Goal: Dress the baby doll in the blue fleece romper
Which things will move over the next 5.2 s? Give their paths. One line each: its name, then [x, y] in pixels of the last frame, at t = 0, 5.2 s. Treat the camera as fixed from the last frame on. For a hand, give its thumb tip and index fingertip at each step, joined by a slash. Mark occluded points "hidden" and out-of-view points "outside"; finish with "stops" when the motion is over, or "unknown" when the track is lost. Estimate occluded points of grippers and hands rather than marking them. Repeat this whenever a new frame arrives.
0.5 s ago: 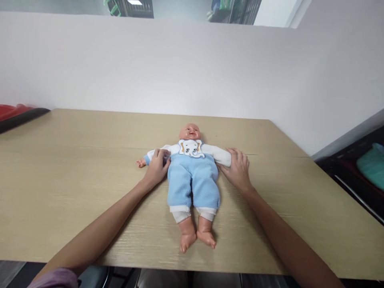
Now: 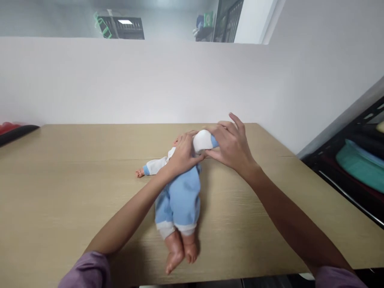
baby doll in white outfit: [182, 173] [168, 166]
blue fleece romper: [180, 192] [159, 178]
left hand: [205, 154]/[202, 137] [167, 129]/[168, 123]
right hand: [208, 145]/[204, 130] [190, 148]/[188, 152]

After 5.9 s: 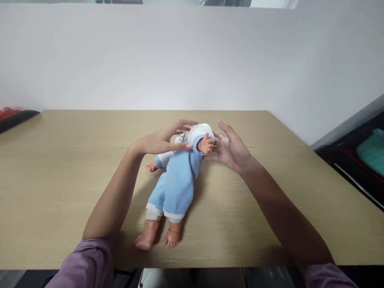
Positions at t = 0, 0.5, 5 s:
baby doll in white outfit: [183, 162] [196, 164] outside
blue fleece romper: [178, 180] [192, 182] outside
left hand: [193, 148]/[202, 126] [180, 149]/[174, 148] outside
right hand: [217, 121]/[203, 132] [239, 146]/[229, 152] outside

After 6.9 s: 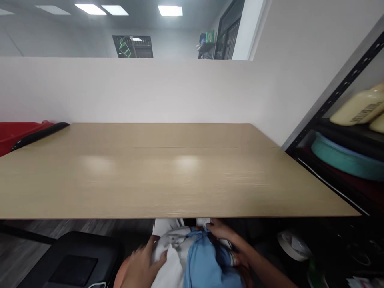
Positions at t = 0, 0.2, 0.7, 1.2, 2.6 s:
baby doll in white outfit: [174, 264] [174, 266] [172, 268] [177, 261] [164, 276]
blue fleece romper: hidden [208, 264] [207, 267] [223, 258] hidden

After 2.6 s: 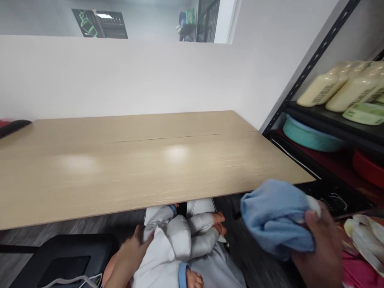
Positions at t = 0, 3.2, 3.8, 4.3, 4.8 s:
baby doll in white outfit: [160, 256] [180, 189] [177, 163] [177, 156] [174, 148]

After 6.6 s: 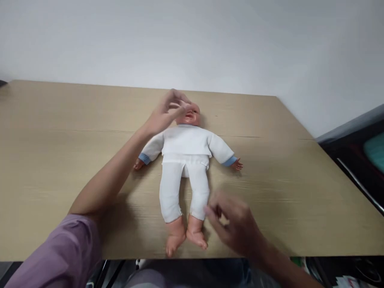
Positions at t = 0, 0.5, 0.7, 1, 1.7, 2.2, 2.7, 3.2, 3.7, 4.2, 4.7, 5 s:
blue fleece romper: [225, 270] [225, 270] [225, 270] [210, 250] outside outside outside outside outside outside outside outside
left hand: [189, 108]/[189, 104] outside outside outside outside/[200, 273] outside outside outside/[227, 286] outside/[200, 271] outside/[197, 283] outside/[174, 256] [178, 272]/[181, 237]

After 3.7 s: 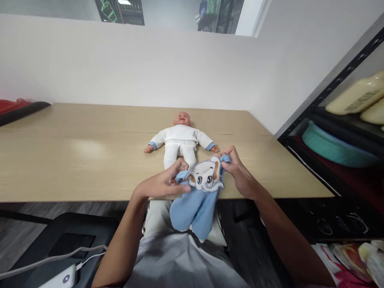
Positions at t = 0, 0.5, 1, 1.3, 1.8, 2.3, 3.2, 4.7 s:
blue fleece romper: [197, 200] [181, 199] [179, 182] [179, 181] [185, 191] [177, 193] [175, 197] [176, 164]
left hand: [192, 188]/[188, 175] [183, 182]/[186, 177] [177, 185]/[174, 179] [176, 173]/[178, 171] [176, 173]/[182, 175] [174, 188]/[177, 190] [166, 189]/[171, 180] [166, 165]/[167, 153]
right hand: [220, 161]/[219, 162] [196, 188]/[192, 168] [187, 175]/[184, 163] [186, 183]/[183, 178] [183, 192]/[177, 192] [181, 184]/[180, 190] [182, 187]/[176, 173] [180, 155]/[178, 156]

